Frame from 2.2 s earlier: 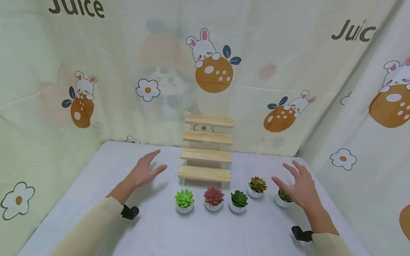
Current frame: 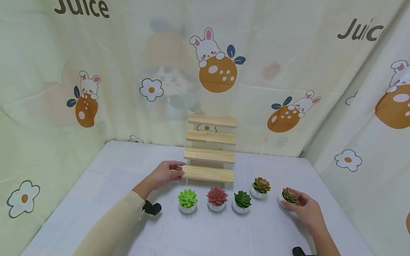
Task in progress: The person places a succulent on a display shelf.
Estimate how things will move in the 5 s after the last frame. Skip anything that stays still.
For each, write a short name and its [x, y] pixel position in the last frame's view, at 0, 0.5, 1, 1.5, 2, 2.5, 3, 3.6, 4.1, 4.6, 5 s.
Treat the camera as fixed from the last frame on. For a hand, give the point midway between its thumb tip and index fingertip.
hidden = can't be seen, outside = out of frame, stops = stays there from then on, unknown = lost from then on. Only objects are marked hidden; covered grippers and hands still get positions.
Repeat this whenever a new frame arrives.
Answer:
pink-tipped green succulent in white pot: [289, 198] [287, 195] [283, 186] [272, 173] [256, 161] [243, 154] [231, 145] [218, 133] [209, 123] [205, 114] [204, 112]
right hand: [290, 193] [288, 191] [284, 181] [274, 168] [259, 159] [247, 151] [235, 144] [222, 133] [213, 122] [210, 114] [210, 112]

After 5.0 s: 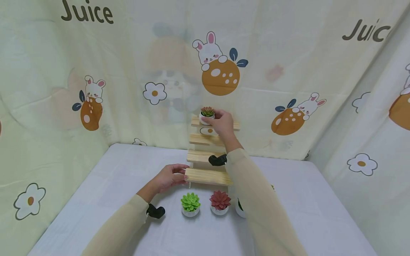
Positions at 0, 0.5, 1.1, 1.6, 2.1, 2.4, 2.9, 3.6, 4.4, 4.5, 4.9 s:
right hand: [213, 115] [212, 115] [213, 115] [221, 119] [238, 132] [249, 140] [263, 161] [276, 181] [269, 189] stops

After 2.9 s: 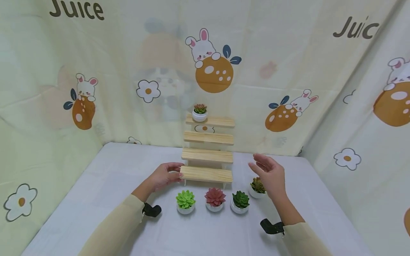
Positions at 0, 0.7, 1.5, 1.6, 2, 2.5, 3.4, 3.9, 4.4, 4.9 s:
orange-olive succulent in white pot: [258, 188] [258, 188] [258, 188] [258, 188] [259, 188] [259, 188] [258, 184] [253, 178] [248, 171] [244, 164]
right hand: [257, 157] [270, 177] [263, 185] [263, 185] [264, 185] [263, 185] [262, 181] [257, 175] [252, 168] [248, 162]

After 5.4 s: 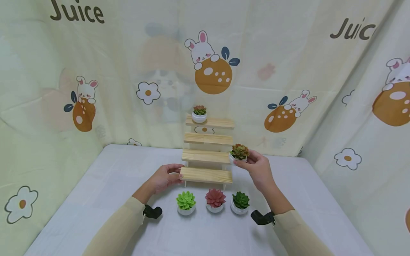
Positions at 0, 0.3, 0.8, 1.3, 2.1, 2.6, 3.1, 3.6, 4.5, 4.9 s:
orange-olive succulent in white pot: [239, 154] [236, 148] [233, 137] [229, 127] [226, 116] [223, 115] stops
right hand: [242, 153] [240, 148] [237, 137] [233, 126] [231, 116] [229, 115] [228, 115] [230, 118] [240, 136] [242, 149]

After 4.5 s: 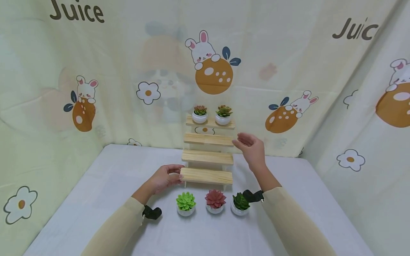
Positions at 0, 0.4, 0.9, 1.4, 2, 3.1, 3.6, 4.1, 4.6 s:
right hand: [241, 137] [242, 150] [242, 168] [242, 186] [243, 197] [245, 201] stops

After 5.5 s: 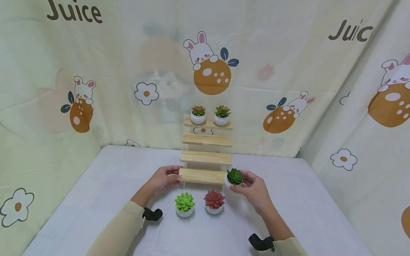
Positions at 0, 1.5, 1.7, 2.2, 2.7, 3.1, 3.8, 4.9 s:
dark green succulent in white pot: [234, 179] [215, 155] [211, 152] [205, 146] [200, 137] [198, 134] stops
right hand: [238, 176] [220, 153] [217, 151] [210, 144] [206, 136] [203, 133] [204, 133] [219, 148]

